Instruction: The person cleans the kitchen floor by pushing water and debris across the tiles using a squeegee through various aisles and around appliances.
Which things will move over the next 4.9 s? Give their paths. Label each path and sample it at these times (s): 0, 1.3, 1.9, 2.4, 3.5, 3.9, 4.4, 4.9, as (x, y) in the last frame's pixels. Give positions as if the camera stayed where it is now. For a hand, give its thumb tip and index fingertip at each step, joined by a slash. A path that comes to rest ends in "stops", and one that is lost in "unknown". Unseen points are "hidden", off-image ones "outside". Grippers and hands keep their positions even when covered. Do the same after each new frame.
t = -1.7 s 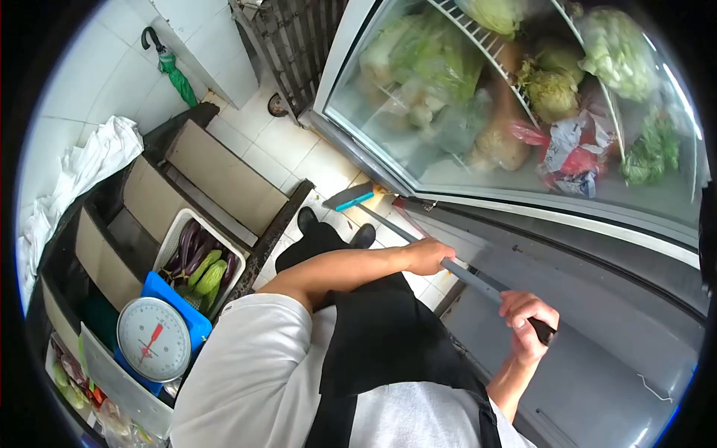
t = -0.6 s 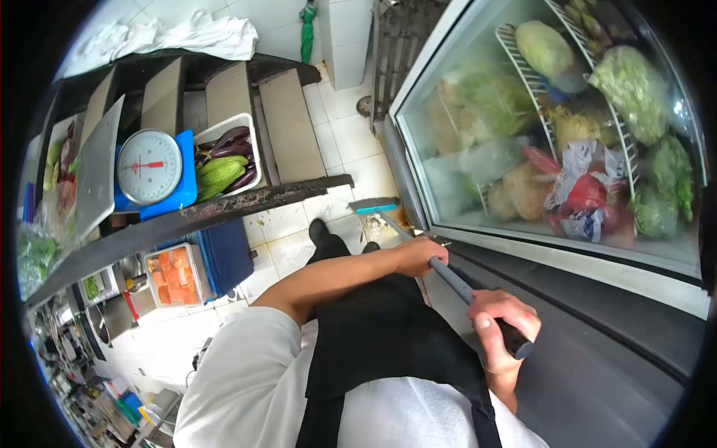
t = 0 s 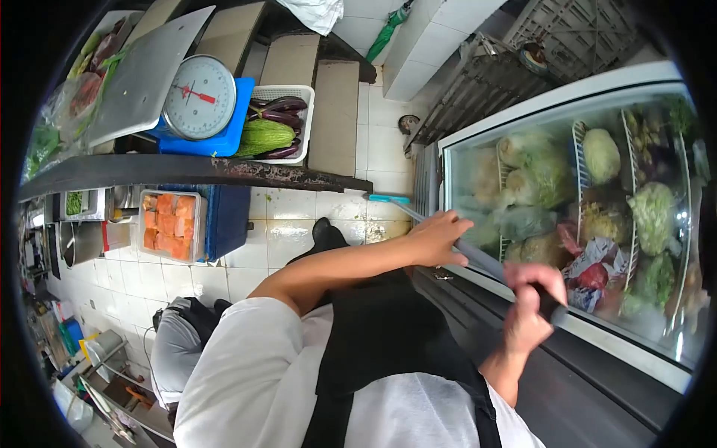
squeegee broom with teal head and gray handle: (435, 228) (352, 272) (324, 306) (277, 361) (242, 338) (240, 315) (253, 357) (262, 338)
left hand: (461, 256)/(468, 225) (349, 352)/(347, 355) (312, 421)/(311, 415) outside (249, 428)/(246, 423) (249, 407)/(245, 400) (258, 447)/(255, 440) (260, 420)/(258, 414)
right hand: (522, 284)/(523, 271) (336, 278)/(333, 278) (326, 302)/(321, 300) (299, 335)/(294, 335) (278, 323)/(277, 328) (270, 297)/(268, 299) (285, 342)/(283, 343) (290, 322)/(286, 323)

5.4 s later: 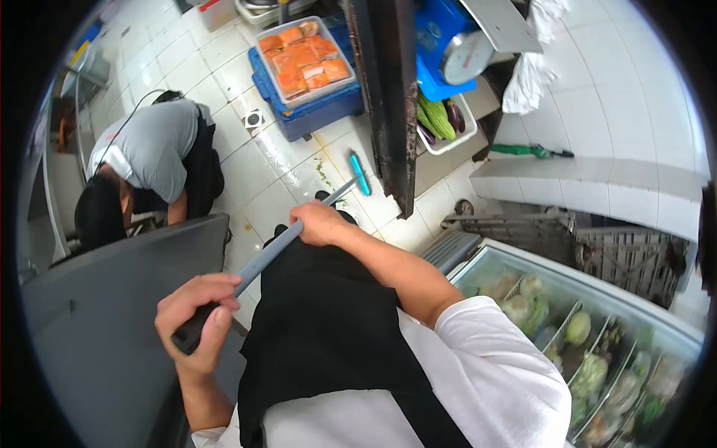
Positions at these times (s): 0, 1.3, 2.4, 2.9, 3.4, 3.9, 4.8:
squeegee broom with teal head and gray handle: (310, 218) (367, 237) (391, 333) (442, 358) (433, 327) (424, 291) (425, 292)
left hand: (231, 304)/(228, 287) (373, 338)/(400, 295) (370, 332)/(378, 330) (407, 349)/(411, 350) (388, 326)/(388, 327) (381, 283)/(381, 286) (400, 275)/(398, 277)
right hand: (303, 227)/(295, 221) (339, 223)/(356, 201) (405, 395)/(404, 397) outside/(461, 434) (460, 402)/(450, 397) (438, 347)/(434, 343) (410, 312)/(414, 313)

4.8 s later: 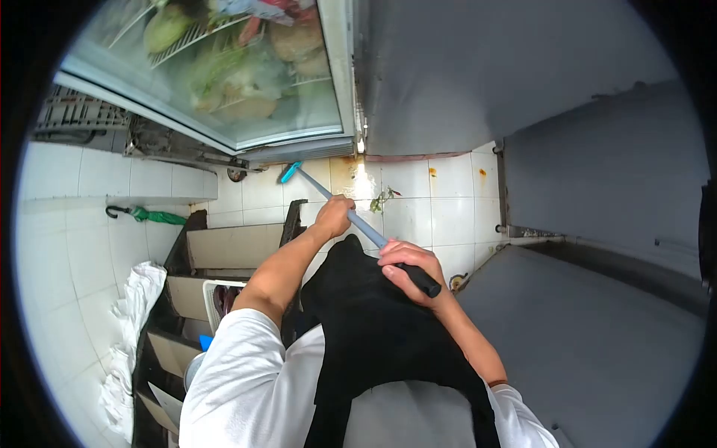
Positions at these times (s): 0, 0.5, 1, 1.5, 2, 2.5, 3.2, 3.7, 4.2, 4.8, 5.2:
squeegee broom with teal head and gray handle: (344, 208) (419, 253) (368, 245) (263, 225) (334, 215) (422, 290) (431, 265) (463, 323) (446, 271) (412, 332) (390, 298)
left hand: (350, 212)/(354, 208) (418, 263)/(428, 260) (393, 261)/(397, 259) (278, 223)/(282, 220) (355, 220)/(358, 219) (419, 300)/(431, 303) (421, 261)/(424, 258) (441, 317)/(444, 319) (425, 271)/(428, 273) (391, 328)/(395, 327) (378, 288)/(382, 283)
right hand: (389, 268)/(386, 262) (466, 320)/(465, 318) (460, 370)/(456, 355) (290, 256)/(285, 246) (366, 282)/(371, 283) (443, 383)/(447, 385) (446, 352)/(449, 352) (469, 417)/(472, 416) (458, 348)/(456, 350) (392, 444)/(398, 434) (380, 372)/(380, 364)

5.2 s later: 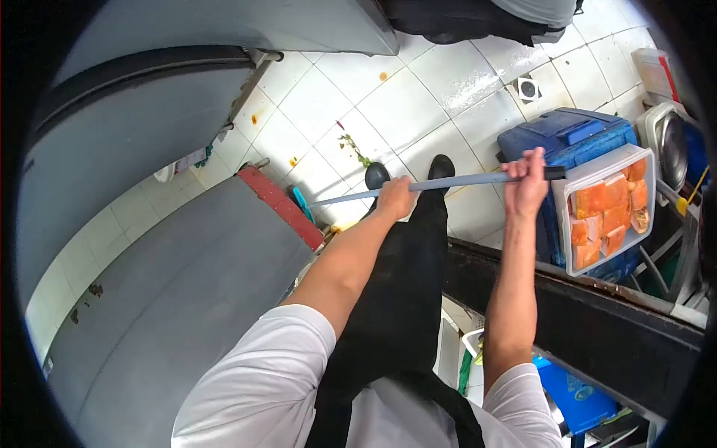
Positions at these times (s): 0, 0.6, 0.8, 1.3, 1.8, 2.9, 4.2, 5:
squeegee broom with teal head and gray handle: (407, 187) (365, 195) (410, 190) (384, 202) (384, 198) (343, 249) (110, 209) (102, 216)
left hand: (415, 190)/(407, 186) (371, 208)/(358, 184) (411, 191)/(408, 172) (389, 196)/(387, 189) (409, 180)/(410, 173) (412, 193)/(416, 184) (149, 174)/(149, 172) (123, 181)/(121, 180)
right hand: (539, 148)/(525, 154) (451, 164)/(446, 168) (556, 178)/(533, 177) (562, 206)/(543, 202) (535, 267)/(520, 270) outside (67, 260)/(65, 251) (68, 235)/(69, 236)

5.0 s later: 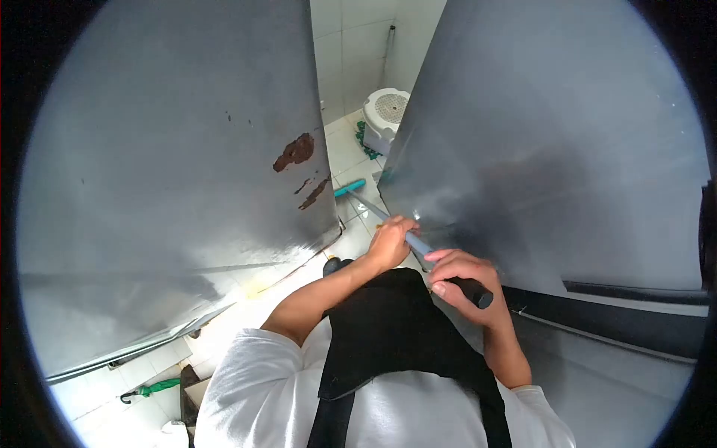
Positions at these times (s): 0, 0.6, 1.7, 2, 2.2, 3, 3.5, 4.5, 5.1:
squeegee broom with teal head and gray handle: (401, 231) (402, 228) (399, 231) (391, 239) (393, 241) (435, 188) (442, 198) (456, 225) (421, 206)
left hand: (411, 234)/(414, 225) (415, 243)/(416, 233) (426, 236)/(426, 226) (395, 210)/(402, 197) (353, 103)/(352, 105) (375, 14)/(379, 26) (393, 23)/(390, 36) (379, 184)/(379, 179) (420, 213)/(422, 207)
right hand: (435, 283)/(434, 278) (422, 259)/(422, 259) (433, 255)/(429, 255) (458, 259)/(453, 256) (439, 272)/(437, 264) (467, 240)/(463, 225) (474, 258)/(471, 242) (494, 258)/(488, 250) (474, 250)/(472, 246)

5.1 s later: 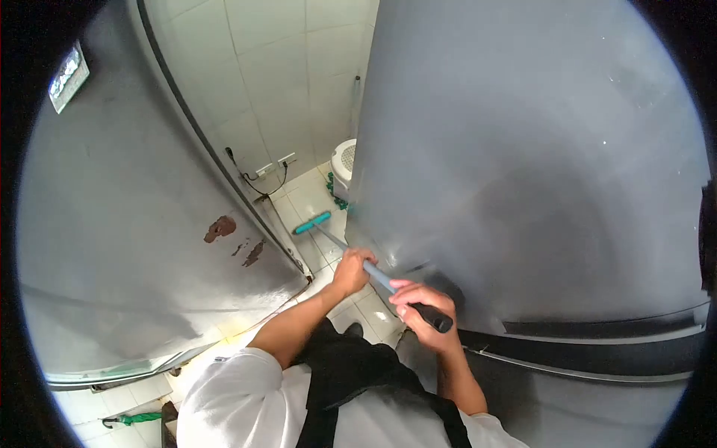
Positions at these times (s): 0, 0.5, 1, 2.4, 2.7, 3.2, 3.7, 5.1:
squeegee broom with teal head and gray handle: (361, 261) (336, 214) (346, 255) (372, 276) (345, 273) (373, 294) (337, 298) (272, 408)
left hand: (368, 265)/(371, 259) (346, 243)/(341, 227) (351, 256)/(348, 253) (386, 288)/(385, 278) (361, 280)/(358, 271) (385, 296)/(387, 289) (354, 312)/(349, 306) (284, 401)/(290, 402)
right hand: (399, 303)/(396, 300) (339, 235)/(340, 232) (354, 278)/(356, 273) (405, 316)/(404, 315) (372, 306)/(375, 302) (407, 332)/(405, 330) (340, 335)/(341, 334) (251, 437)/(252, 437)

